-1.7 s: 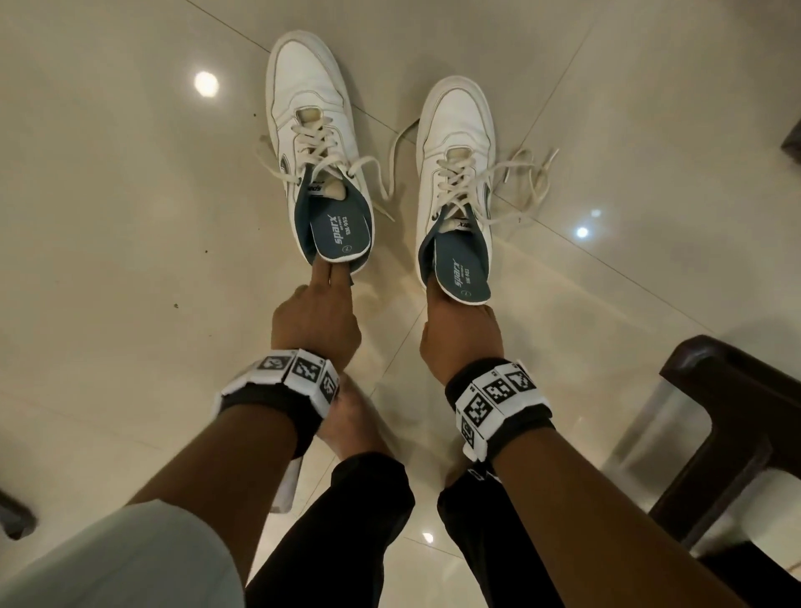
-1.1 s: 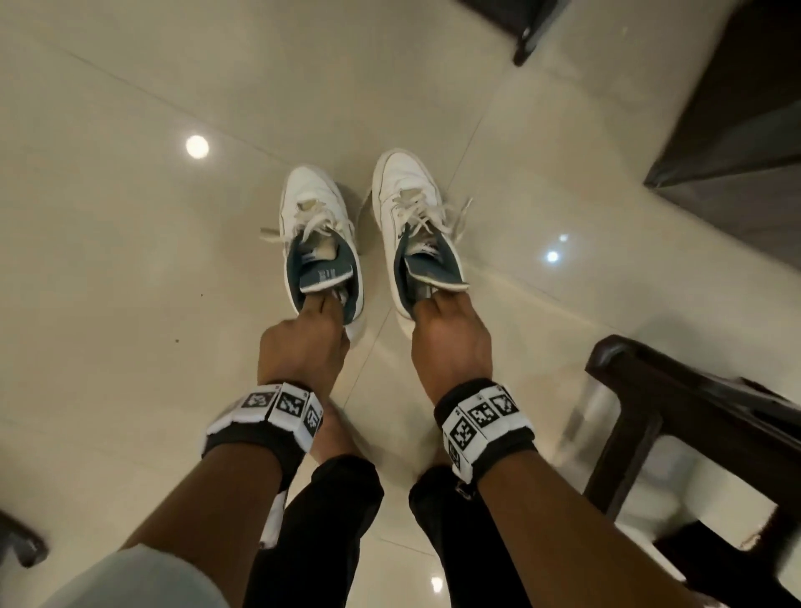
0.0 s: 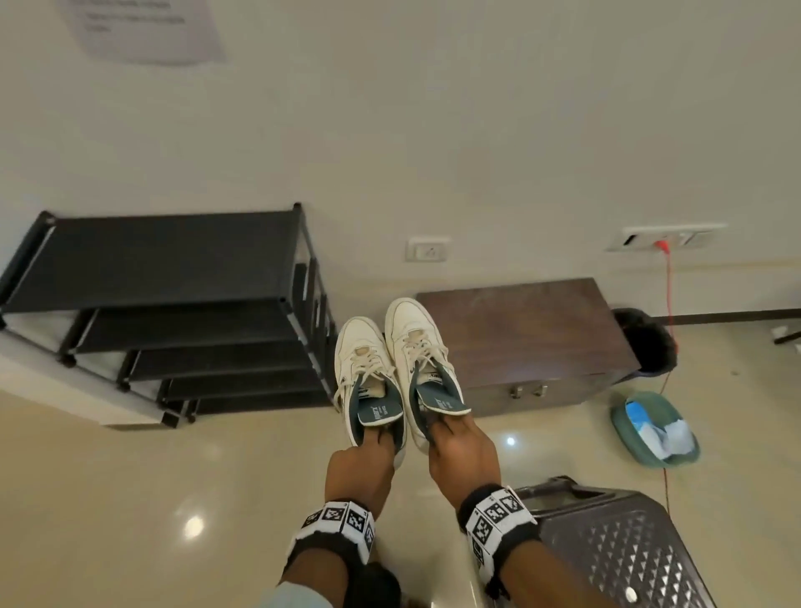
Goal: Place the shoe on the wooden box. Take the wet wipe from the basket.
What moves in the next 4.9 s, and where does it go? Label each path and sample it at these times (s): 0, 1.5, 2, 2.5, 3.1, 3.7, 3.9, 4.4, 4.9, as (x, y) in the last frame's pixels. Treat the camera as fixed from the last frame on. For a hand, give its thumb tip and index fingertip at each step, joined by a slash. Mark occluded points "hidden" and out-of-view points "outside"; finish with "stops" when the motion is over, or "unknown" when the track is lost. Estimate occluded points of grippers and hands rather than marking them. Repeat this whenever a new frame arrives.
white sneaker: (369, 382) (517, 305) (508, 319) stops
white sneaker: (423, 367) (556, 301) (540, 316) stops
dark green insole: (441, 399) (578, 300) (558, 324) stops
dark green insole: (379, 409) (530, 309) (522, 329) stops
left hand: (381, 451)/(382, 442) (540, 328)/(536, 328) (529, 356)/(527, 353) (541, 351)/(538, 345) (568, 364)/(565, 357) (639, 387)/(638, 383) (649, 394)/(646, 392) (634, 419)/(633, 420) (628, 422)/(626, 424)
right hand: (439, 460)/(429, 439) (584, 335)/(578, 323) (563, 352)/(559, 346) (568, 361)/(567, 355) (570, 368)/(572, 364) (644, 384)/(642, 387) (653, 393)/(650, 398) (655, 433)/(655, 436) (647, 432)/(649, 436)

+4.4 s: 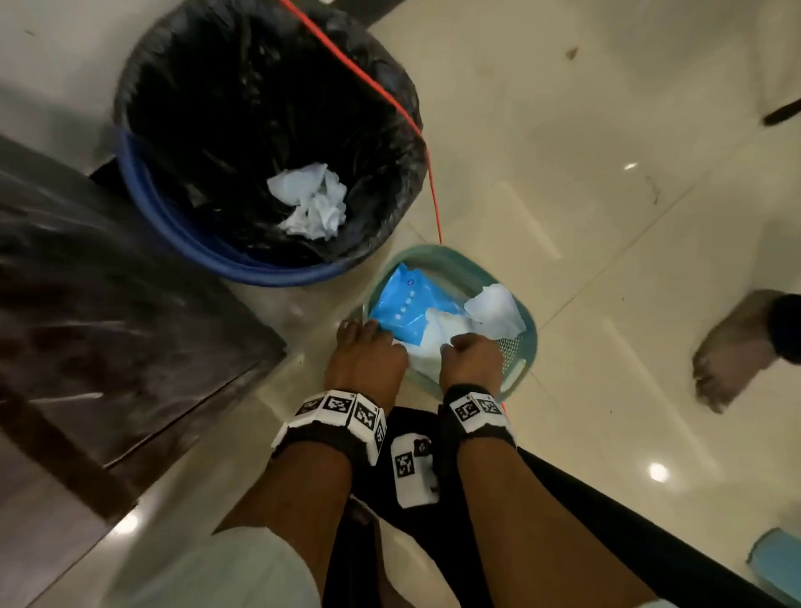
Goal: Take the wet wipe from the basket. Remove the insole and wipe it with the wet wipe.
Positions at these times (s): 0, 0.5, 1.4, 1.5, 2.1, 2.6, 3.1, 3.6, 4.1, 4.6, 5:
white wet wipe: (441, 336) (430, 336) (434, 336) (434, 333) (431, 333) (432, 348) (154, 559) hidden hidden hidden hidden
left hand: (386, 366)/(393, 351) (382, 366)/(384, 362) (385, 363)/(388, 362) (385, 357)/(387, 354) (383, 363)/(385, 361) (382, 372)/(384, 350) (170, 600)/(154, 533) unknown
right hand: (446, 343)/(452, 338) (440, 322)/(446, 325) (455, 332)/(455, 339) (452, 322)/(452, 326) (445, 320)/(447, 324) (452, 327)/(443, 349) (188, 473)/(169, 510) unknown

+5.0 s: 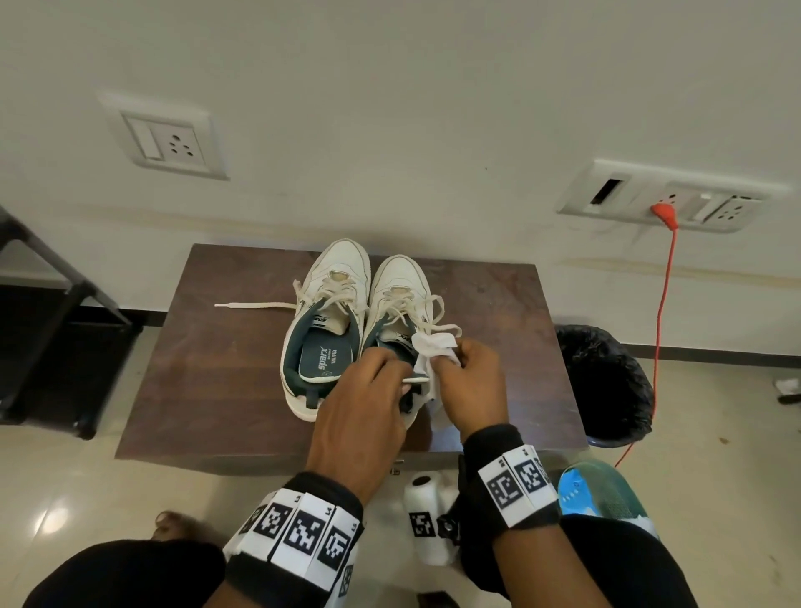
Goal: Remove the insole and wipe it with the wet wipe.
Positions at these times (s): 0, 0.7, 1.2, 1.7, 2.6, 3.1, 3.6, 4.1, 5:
dark green insole: (403, 366) (380, 379) (376, 403) (366, 429) (350, 478) (356, 534) (381, 411) (381, 399) (377, 409)
white wet wipe: (433, 350) (410, 357) (413, 360) (412, 360) (421, 385) (433, 390) (459, 323) (410, 328) (400, 341)
left hand: (393, 394)/(411, 379) (367, 434)/(387, 420) (355, 469)/(375, 456) (333, 514)/(353, 508) (331, 547)/(328, 486) (355, 539)/(355, 503) (366, 389)/(382, 366) (380, 377)/(392, 347) (358, 408)/(359, 396)
right hand: (438, 352)/(435, 363) (416, 361)/(413, 362) (417, 357)/(416, 367) (412, 352)/(418, 368) (410, 390)/(415, 402) (413, 401)/(423, 400) (450, 314)/(464, 326) (412, 311)/(410, 303) (406, 340)/(400, 307)

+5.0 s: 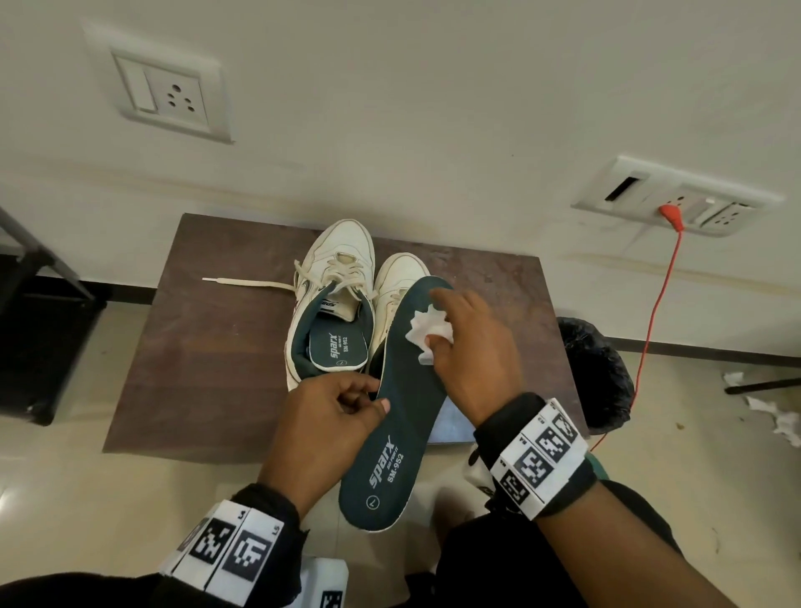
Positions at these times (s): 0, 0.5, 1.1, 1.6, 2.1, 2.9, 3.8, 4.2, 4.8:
dark green insole: (403, 401) (404, 403) (402, 403) (407, 401) (409, 394) (411, 389) (413, 365) (418, 377) (423, 377)
white wet wipe: (428, 331) (402, 327) (417, 294) (404, 347) (438, 371) (417, 403) (408, 379) (393, 448) (383, 475)
left hand: (385, 401)/(387, 388) (385, 402)/(385, 390) (385, 402)/(385, 388) (386, 400)/(384, 386) (385, 398)/(384, 386) (386, 394)/(386, 384) (373, 396)/(378, 398) (372, 417)/(380, 440) (370, 406)/(379, 424)
right hand: (434, 331)/(429, 296) (413, 323)/(401, 312) (426, 295)/(420, 284) (418, 344)/(403, 334) (448, 369)/(432, 357) (437, 400)/(415, 392) (424, 373)/(407, 363) (408, 445)/(388, 438) (398, 475)/(375, 467)

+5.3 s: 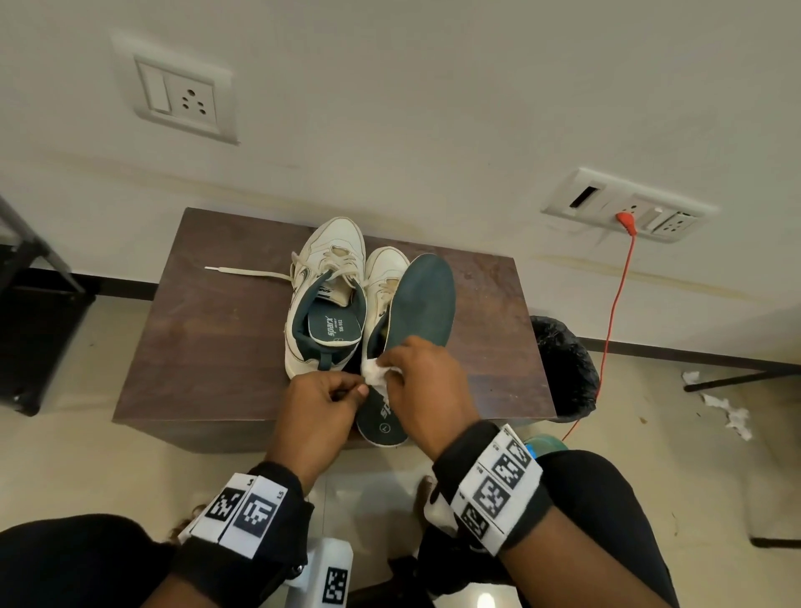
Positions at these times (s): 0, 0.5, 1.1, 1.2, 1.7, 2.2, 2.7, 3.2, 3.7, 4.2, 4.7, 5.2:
dark green insole: (411, 336) (419, 327) (416, 322) (411, 326) (413, 327) (412, 322) (423, 319) (411, 328) (424, 331) (478, 333) (484, 333) (480, 328)
white wet wipe: (376, 375) (384, 364) (396, 382) (402, 361) (389, 366) (388, 407) (388, 419) (425, 365) (443, 368) (494, 363) (509, 356) (384, 348)
left hand: (365, 389)/(380, 383) (373, 407)/(382, 379) (374, 400)/(361, 366) (373, 399)/(361, 368) (373, 400)/(362, 368) (374, 398)/(357, 367) (369, 395)/(358, 366) (377, 397)/(380, 361) (405, 400)/(415, 374) (466, 394)/(477, 385) (475, 396)/(485, 387) (373, 372)/(386, 378)
right hand: (388, 369)/(372, 358) (397, 358)/(381, 348) (409, 378)/(393, 371) (416, 358)/(401, 352) (402, 363)/(387, 353) (389, 396)/(380, 402) (400, 417)/(385, 419) (432, 360)/(422, 353) (445, 367)/(441, 357) (500, 359)/(498, 354) (515, 351)/(514, 350) (385, 346)/(378, 313)

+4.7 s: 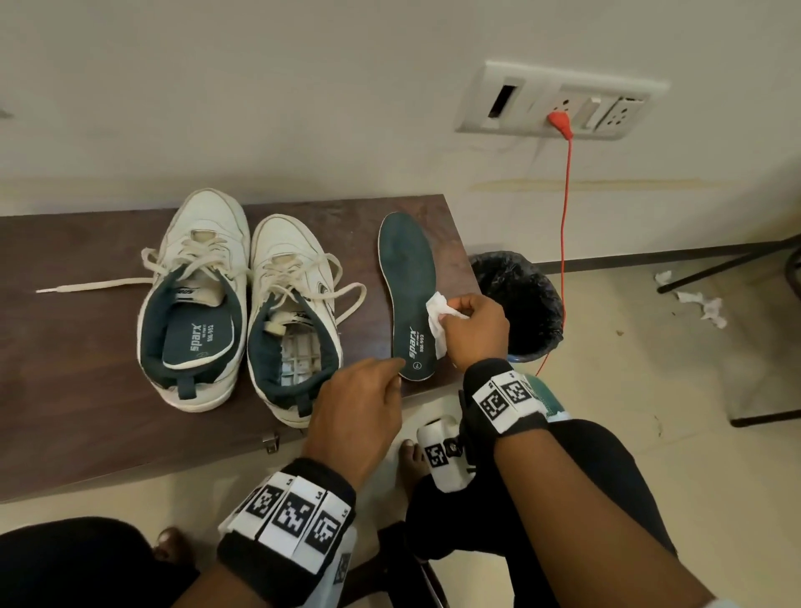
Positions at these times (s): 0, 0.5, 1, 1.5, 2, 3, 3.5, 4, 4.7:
white sneaker: (195, 301) (195, 301) (189, 295) (189, 296) (172, 297) (184, 294) stops
dark green insole: (199, 336) (199, 336) (192, 336) (177, 366) (158, 429) (278, 397) (266, 405) (264, 398) (267, 398)
white wet wipe: (439, 317) (256, 354) (217, 376) (235, 434) (257, 557) (247, 349) (245, 324) (301, 288) (318, 294)
left hand: (395, 379)/(407, 366) (233, 395)/(260, 394) (191, 395)/(215, 389) (193, 390)/(221, 387) (129, 376)/(195, 368) (240, 376)/(251, 384) (224, 367)/(237, 378) (226, 363)/(237, 362) (225, 364)/(235, 375)
right hand: (445, 309)/(444, 309) (255, 352)/(239, 312) (221, 364)/(198, 363) (251, 417)/(193, 417) (264, 519)/(207, 545) (252, 342)/(247, 338) (250, 321)/(240, 314) (308, 277)/(299, 269) (331, 291)/(318, 289)

